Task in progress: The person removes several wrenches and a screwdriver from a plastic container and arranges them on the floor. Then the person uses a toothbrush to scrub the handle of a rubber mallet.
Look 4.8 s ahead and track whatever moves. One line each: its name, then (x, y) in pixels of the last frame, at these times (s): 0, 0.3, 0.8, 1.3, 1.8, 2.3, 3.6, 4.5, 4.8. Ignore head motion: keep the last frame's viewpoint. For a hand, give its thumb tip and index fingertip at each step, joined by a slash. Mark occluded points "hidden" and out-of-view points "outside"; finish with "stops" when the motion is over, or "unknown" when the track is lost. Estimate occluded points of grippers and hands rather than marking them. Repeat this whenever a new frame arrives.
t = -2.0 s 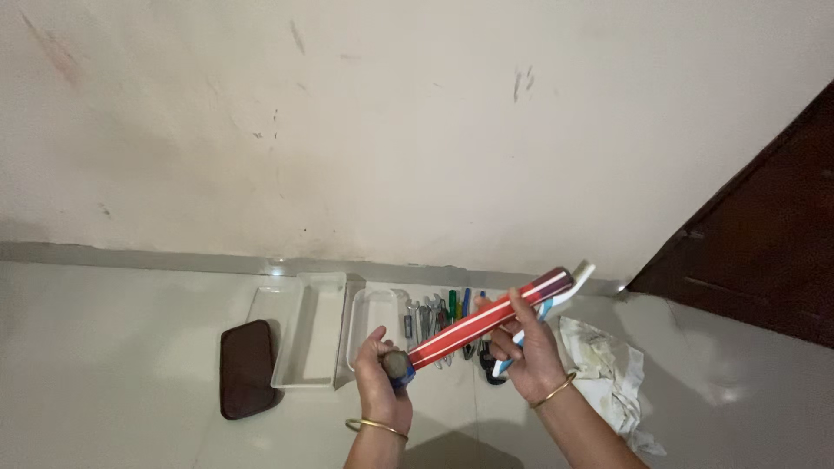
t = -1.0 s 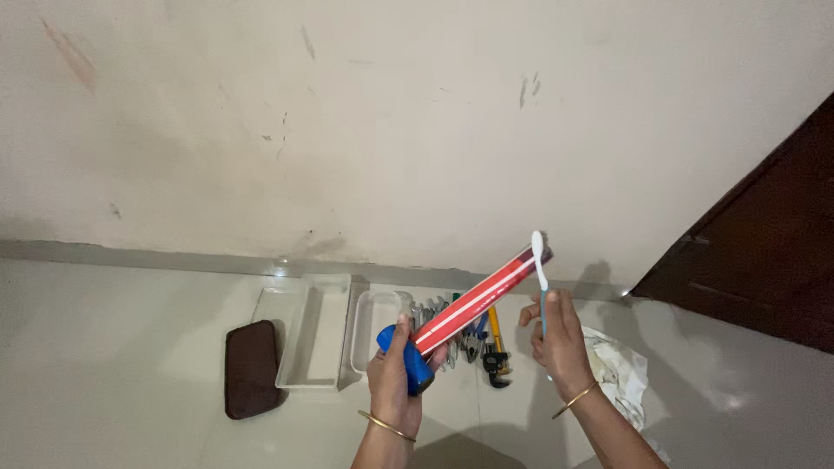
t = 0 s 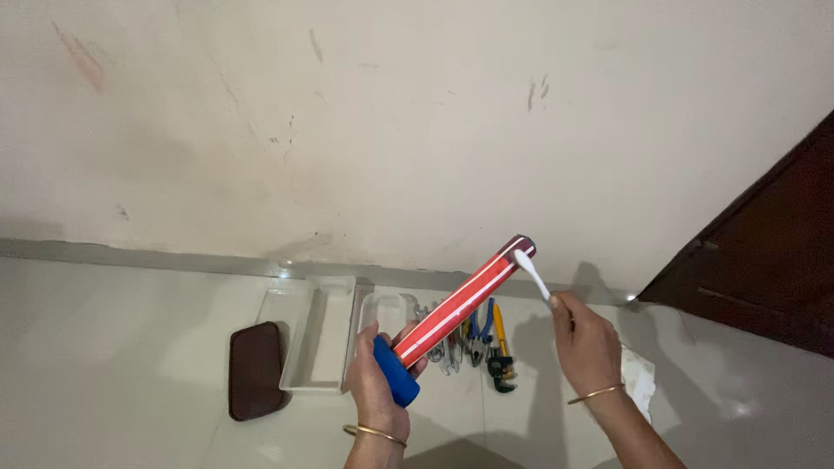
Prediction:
white and blue toothbrush: (549, 298) (492, 336) (523, 315) (465, 366) (562, 297) (461, 373) (545, 291) (542, 295) (443, 382)
left hand: (370, 323)/(389, 339) (370, 324)/(389, 336) (375, 326)/(394, 338) (371, 326)/(390, 333) (373, 327)/(389, 338) (371, 313)/(390, 330) (364, 305)/(386, 331) (371, 319)/(382, 335) (373, 323)/(384, 327)
right hand: (553, 304)/(550, 312) (492, 341)/(496, 345) (519, 325)/(521, 322) (468, 374)/(466, 357) (560, 306)/(558, 297) (467, 385)/(456, 351) (541, 301)/(545, 300) (538, 305)/(540, 310) (447, 392)/(451, 379)

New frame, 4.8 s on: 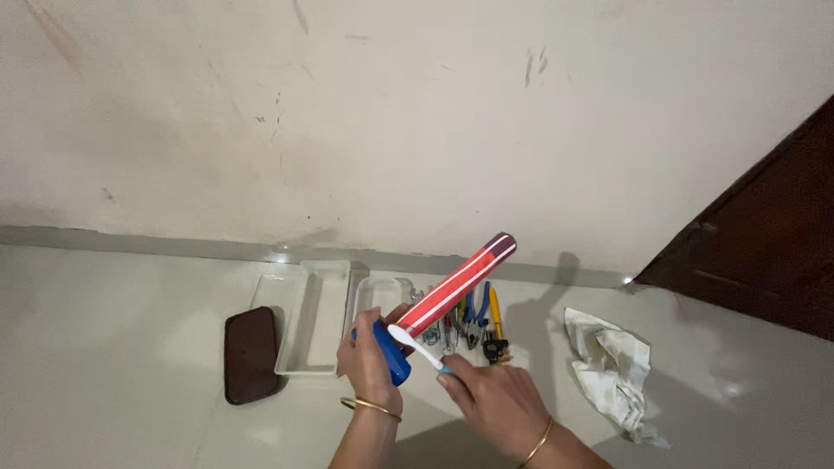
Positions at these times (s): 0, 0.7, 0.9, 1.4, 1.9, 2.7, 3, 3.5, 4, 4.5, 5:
hammer with red handle and blue head: (447, 294) (450, 289) (459, 295) (465, 305) (456, 299) (456, 298) (451, 301) (450, 289) (453, 296) (468, 311) (489, 318)
white and blue toothbrush: (443, 369) (457, 354) (461, 345) (504, 308) (528, 302) (493, 321) (555, 282) (456, 358) (550, 279) (531, 309) (538, 320)
left hand: (371, 309)/(383, 313) (371, 309)/(387, 313) (374, 309)/(391, 310) (389, 313)/(403, 320) (380, 313)/(393, 318) (382, 314)/(398, 322) (378, 315)/(394, 324) (369, 313)/(386, 315) (365, 316)/(388, 323) (391, 317)/(412, 339) (395, 314)/(423, 338)
right hand: (446, 379)/(451, 366) (458, 367)/(462, 354) (463, 358)/(469, 349) (509, 324)/(512, 328) (526, 317)/(530, 321) (497, 337)/(497, 330) (551, 287)/(553, 298) (458, 371)/(468, 360) (547, 285)/(537, 299) (508, 284)/(502, 308) (527, 292)/(511, 311)

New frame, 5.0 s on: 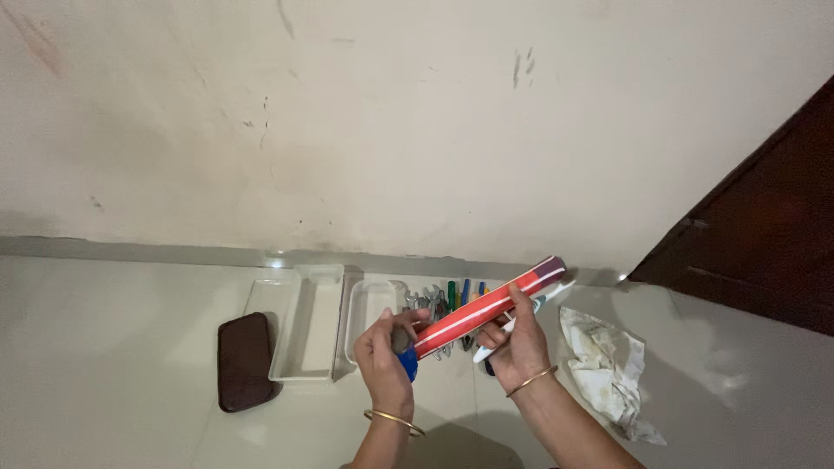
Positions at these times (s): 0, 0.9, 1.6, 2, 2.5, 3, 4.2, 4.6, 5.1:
hammer with red handle and blue head: (480, 311) (485, 301) (453, 292) (437, 289) (438, 282) (438, 292) (442, 283) (450, 288) (442, 281)
white and blue toothbrush: (528, 313) (533, 298) (531, 299) (519, 292) (445, 360) (502, 306) (447, 344) (538, 287) (527, 289)
left hand: (385, 311)/(414, 334) (409, 335)/(408, 331) (372, 294)/(383, 314) (354, 295)/(366, 312) (345, 292)/(366, 312) (348, 288)/(370, 313) (351, 288)/(375, 310) (359, 289)/(380, 313) (354, 289)/(374, 311)
right hand: (516, 285)/(501, 305) (529, 273)/(499, 281) (538, 287)/(500, 300) (524, 303)/(519, 301) (448, 377)/(448, 343) (500, 323)/(504, 300) (450, 362)/(447, 333) (539, 294)/(538, 279) (532, 304)/(533, 293)

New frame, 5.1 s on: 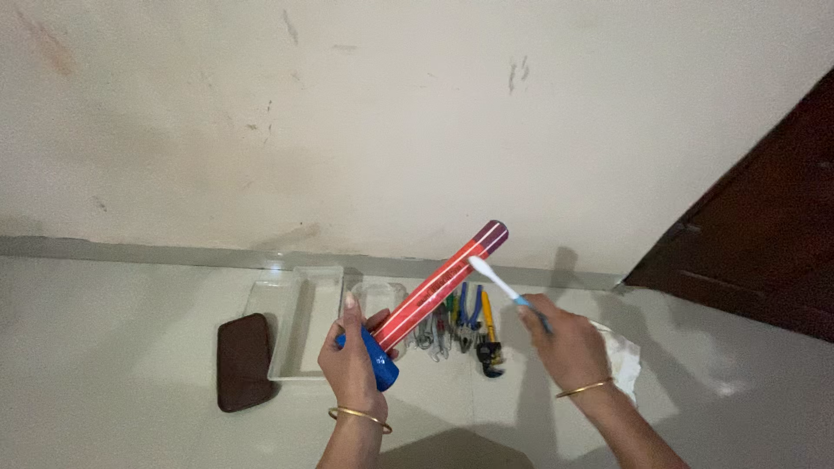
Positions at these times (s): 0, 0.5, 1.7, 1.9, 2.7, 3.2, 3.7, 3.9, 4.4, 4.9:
hammer with red handle and blue head: (434, 292) (438, 310) (428, 290) (429, 288) (427, 289) (424, 290) (426, 285) (425, 288) (428, 291) (431, 293)
white and blue toothbrush: (520, 301) (474, 326) (454, 354) (455, 356) (437, 371) (530, 286) (454, 357) (495, 313) (449, 346) (416, 377)
left hand: (348, 299)/(367, 321) (365, 310)/(374, 323) (348, 294)/(367, 316) (346, 297)/(360, 319) (345, 310)/(352, 323) (343, 311)/(355, 315) (342, 309)/(349, 318) (339, 311)/(350, 315) (344, 314)/(359, 316) (342, 314)/(352, 319)
right hand: (524, 316)/(526, 305) (483, 341)/(484, 328) (461, 366)/(470, 361) (463, 370)/(474, 365) (445, 385)/(452, 373) (529, 303)/(540, 316) (463, 371)/(468, 359) (500, 332)/(509, 334) (459, 367)/(465, 360) (424, 393)/(432, 385)

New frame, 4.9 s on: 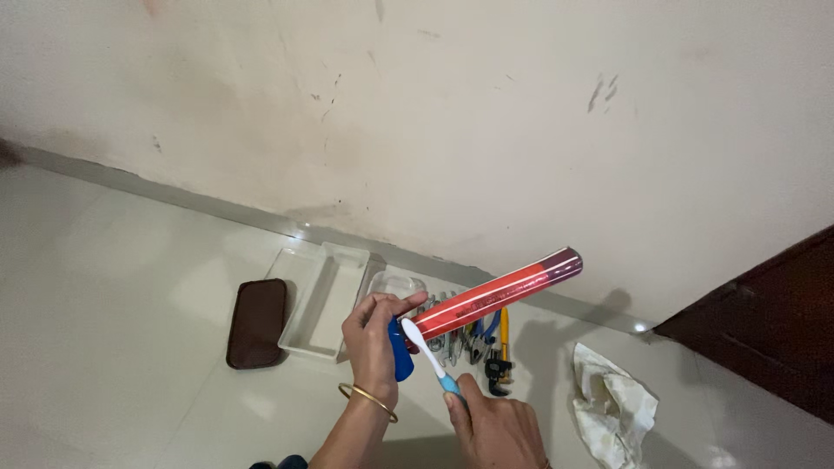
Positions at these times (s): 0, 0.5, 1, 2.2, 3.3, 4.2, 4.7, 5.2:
hammer with red handle and blue head: (485, 301) (478, 294) (472, 296) stops
white and blue toothbrush: (447, 380) (478, 356) (516, 339) (466, 366) (547, 320) (561, 312) (453, 373) (564, 313)
left hand: (393, 302)/(401, 309) (386, 299)/(396, 307) (382, 301)/(392, 312) (386, 301)/(392, 313) (378, 303)/(388, 316) (377, 303)/(387, 318) (386, 301)/(395, 314) (381, 301)/(388, 316)
right hand: (452, 398)/(461, 392) (484, 374)/(494, 370) (517, 360)/(527, 362) (471, 384)/(481, 379) (547, 335)/(548, 345) (561, 326)/(562, 351) (459, 389)/(466, 379) (564, 328)/(563, 349)

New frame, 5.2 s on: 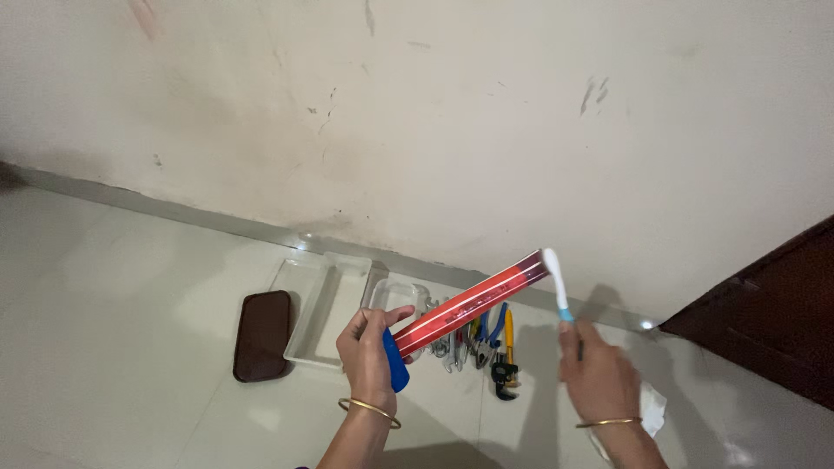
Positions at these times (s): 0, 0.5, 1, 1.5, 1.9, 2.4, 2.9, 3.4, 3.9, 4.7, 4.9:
hammer with red handle and blue head: (469, 306) (465, 303) (462, 306) (467, 307) (470, 311) (515, 333) (524, 332) (538, 328) (532, 320) (525, 310) (487, 276)
white and blue toothbrush: (566, 314) (481, 354) (547, 325) (477, 365) (571, 316) (570, 342) (580, 334) (582, 330) (576, 335) (585, 319) (595, 293)
left hand: (383, 310)/(390, 325) (375, 313)/(390, 319) (380, 313)/(391, 317) (381, 311)/(392, 317) (384, 312)/(395, 319) (406, 325)/(432, 340) (404, 328)/(438, 335) (429, 327)/(449, 341) (434, 327)/(450, 332) (435, 314)/(439, 321) (412, 298)/(421, 308)
right hand: (566, 329)/(567, 350) (486, 373)/(498, 365) (545, 343)/(553, 357) (482, 381)/(493, 365) (572, 320)/(556, 344) (556, 307)/(536, 320) (556, 313)/(544, 318) (570, 310)/(555, 314) (569, 302)/(552, 315) (582, 304)/(555, 316) (598, 309)/(576, 319)

